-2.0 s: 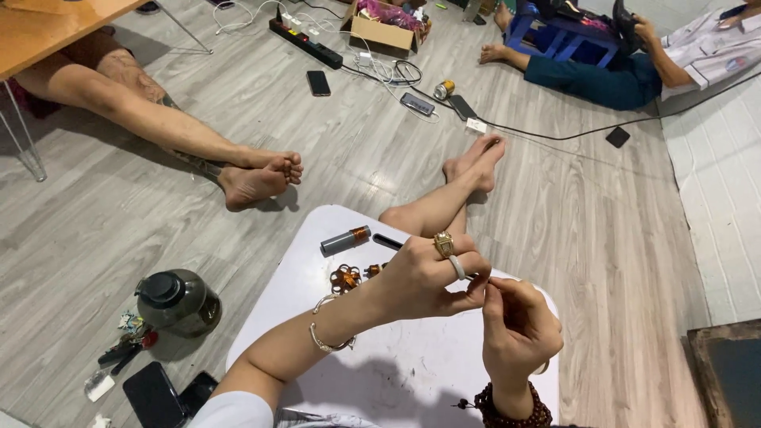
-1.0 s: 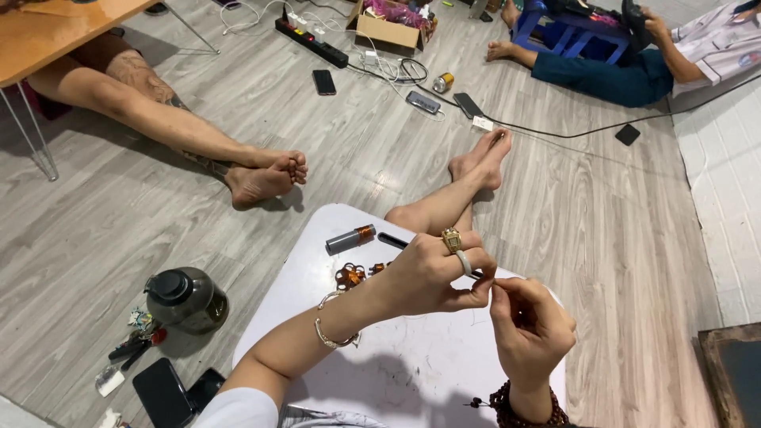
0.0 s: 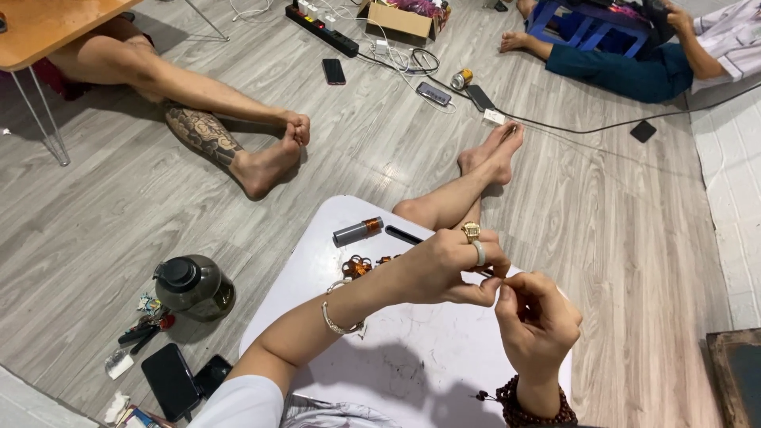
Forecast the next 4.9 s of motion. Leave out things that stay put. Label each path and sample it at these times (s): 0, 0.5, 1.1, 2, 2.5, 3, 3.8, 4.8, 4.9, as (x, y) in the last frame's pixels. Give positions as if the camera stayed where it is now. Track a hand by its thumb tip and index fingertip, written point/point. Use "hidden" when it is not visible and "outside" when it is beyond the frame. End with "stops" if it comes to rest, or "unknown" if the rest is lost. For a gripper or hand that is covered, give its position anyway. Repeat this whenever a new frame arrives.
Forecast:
left hand: (494, 287)/(497, 275) (486, 293)/(495, 283) (493, 278)/(498, 282) (491, 282)/(489, 282) (506, 305)/(521, 262) (514, 280)/(524, 238) (462, 211)/(482, 188) (515, 288)/(590, 298) (522, 252)/(580, 282)
right hand: (503, 286)/(506, 285) (503, 297)/(508, 291) (502, 289)/(502, 289) (583, 246)/(577, 242) (661, 243)/(657, 244) (550, 240)/(548, 234) (451, 339)/(442, 332) (410, 326)/(406, 325) (418, 325)/(408, 322)

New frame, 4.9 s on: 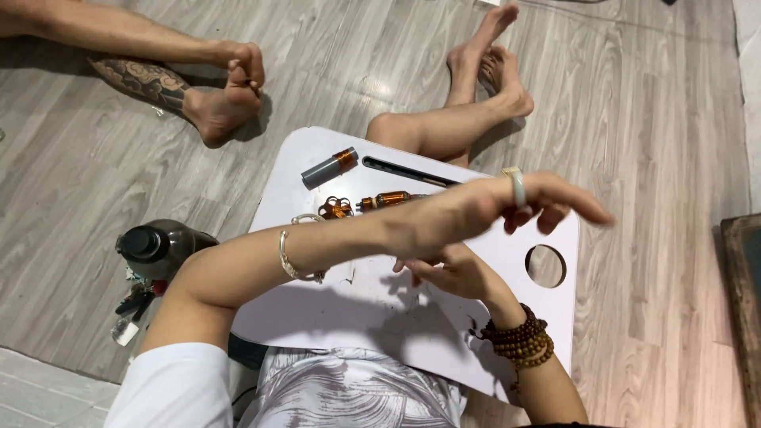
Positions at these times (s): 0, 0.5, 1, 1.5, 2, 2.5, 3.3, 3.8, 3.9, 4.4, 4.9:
orange metal tool with dark tip: (392, 200) (403, 202) (398, 205) (453, 205) (492, 198) (492, 220) (473, 181) (469, 168) (445, 141) (434, 120) (393, 101)
thin clear fishing line: hidden hidden hidden hidden hidden (532, 156) (482, 202) (456, 227) (454, 230) (537, 242) hidden
left hand: (515, 189)/(591, 216) (401, 203)/(409, 161) (399, 221)/(396, 184) (443, 205)/(466, 201) (472, 201)/(507, 172) (470, 230)/(506, 190) (474, 175)/(519, 125) (459, 177)/(499, 115) (435, 156)/(455, 104) (419, 143)/(435, 81) (388, 123)/(400, 60)
right hand: (411, 271)/(401, 268) (420, 242)/(416, 222) (430, 212)/(422, 214) (586, 141)/(574, 144) (661, 170)/(681, 167) (469, 255)/(480, 246) (469, 253)/(489, 273) (453, 241)/(459, 244) (467, 264)/(474, 266) (590, 336)/(613, 331) (625, 238)/(621, 214)

